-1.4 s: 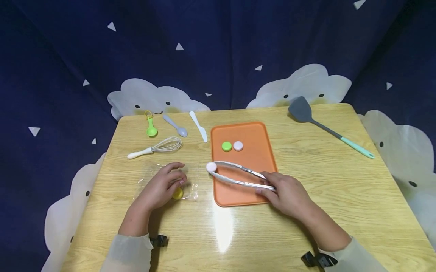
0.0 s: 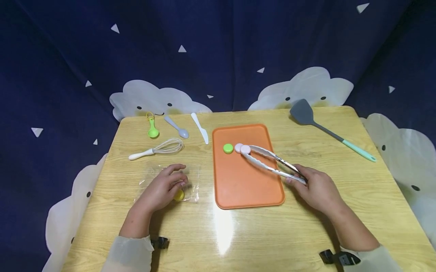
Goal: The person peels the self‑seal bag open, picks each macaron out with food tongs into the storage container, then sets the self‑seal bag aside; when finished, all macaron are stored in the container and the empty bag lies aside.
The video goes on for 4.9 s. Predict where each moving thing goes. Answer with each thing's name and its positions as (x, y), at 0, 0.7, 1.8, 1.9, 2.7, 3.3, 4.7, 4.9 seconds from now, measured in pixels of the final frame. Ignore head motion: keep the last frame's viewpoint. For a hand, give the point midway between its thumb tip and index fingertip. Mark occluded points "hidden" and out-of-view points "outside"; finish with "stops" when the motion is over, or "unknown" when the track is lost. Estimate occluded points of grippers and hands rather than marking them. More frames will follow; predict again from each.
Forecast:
metal food tongs: (274, 162) (279, 162) (257, 175) (250, 177) (225, 184) (216, 186) (208, 188) (208, 188)
right hand: (291, 173) (295, 169) (274, 181) (267, 182) (241, 187) (233, 186) (225, 187) (226, 186)

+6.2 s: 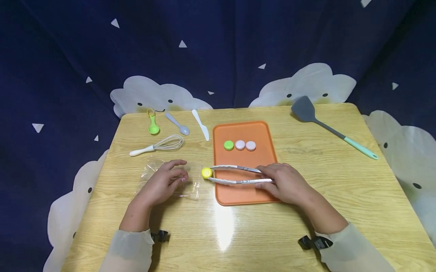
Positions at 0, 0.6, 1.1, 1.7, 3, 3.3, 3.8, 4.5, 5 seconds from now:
metal food tongs: (240, 175) (254, 169) (259, 165) (261, 164) (227, 177) (218, 178) (208, 180) (200, 183) (206, 181)
yellow macaron: (206, 173) (221, 163) (226, 157) stops
right hand: (258, 177) (271, 172) (276, 167) (277, 167) (243, 180) (235, 180) (225, 181) (216, 182) (223, 180)

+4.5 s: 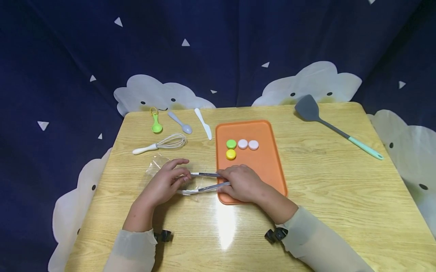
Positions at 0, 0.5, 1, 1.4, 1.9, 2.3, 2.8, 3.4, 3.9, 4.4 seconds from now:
metal food tongs: (202, 182) (209, 180) (219, 179) (220, 179) (217, 179) (227, 178) (239, 177) (254, 175) (265, 171) (270, 166)
pale pink macaron: hidden hidden (190, 177) (192, 177) (193, 178) (199, 176) (210, 172) (223, 167) (234, 161) (240, 156)
right hand: (219, 181) (226, 179) (237, 179) (237, 181) (235, 180) (244, 181) (256, 181) (270, 181) (282, 177) (287, 173)

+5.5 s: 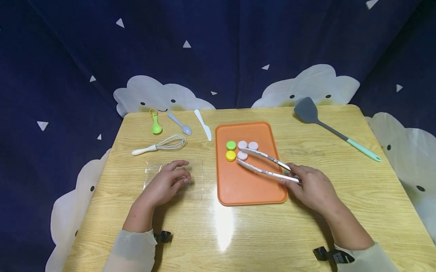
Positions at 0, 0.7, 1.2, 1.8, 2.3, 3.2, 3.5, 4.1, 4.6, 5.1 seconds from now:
metal food tongs: (268, 165) (245, 174) (226, 178) (212, 179) (202, 178) (198, 177) (204, 178) (220, 180) (232, 181) (246, 180)
green macaron: hidden hidden hidden hidden hidden hidden hidden (192, 175) (200, 176) (212, 172)
right hand: (286, 173) (261, 179) (243, 181) (228, 181) (219, 181) (214, 178) (222, 180) (238, 183) (249, 186) (263, 185)

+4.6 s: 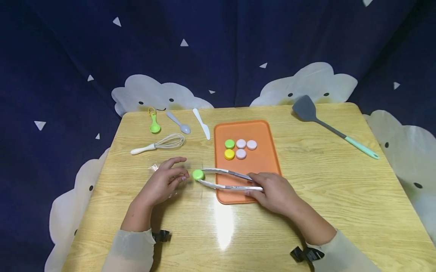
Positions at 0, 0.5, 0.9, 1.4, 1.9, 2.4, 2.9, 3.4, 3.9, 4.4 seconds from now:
metal food tongs: (230, 180) (244, 179) (257, 176) (270, 173) (280, 170) (284, 169) (285, 170) (300, 165) (320, 163) (322, 162)
green macaron: (198, 175) (211, 170) (222, 164) (236, 158) (247, 154) (252, 153) stops
right hand: (248, 184) (262, 184) (274, 182) (287, 180) (297, 178) (301, 177) (301, 179) (314, 174) (333, 174) (338, 176)

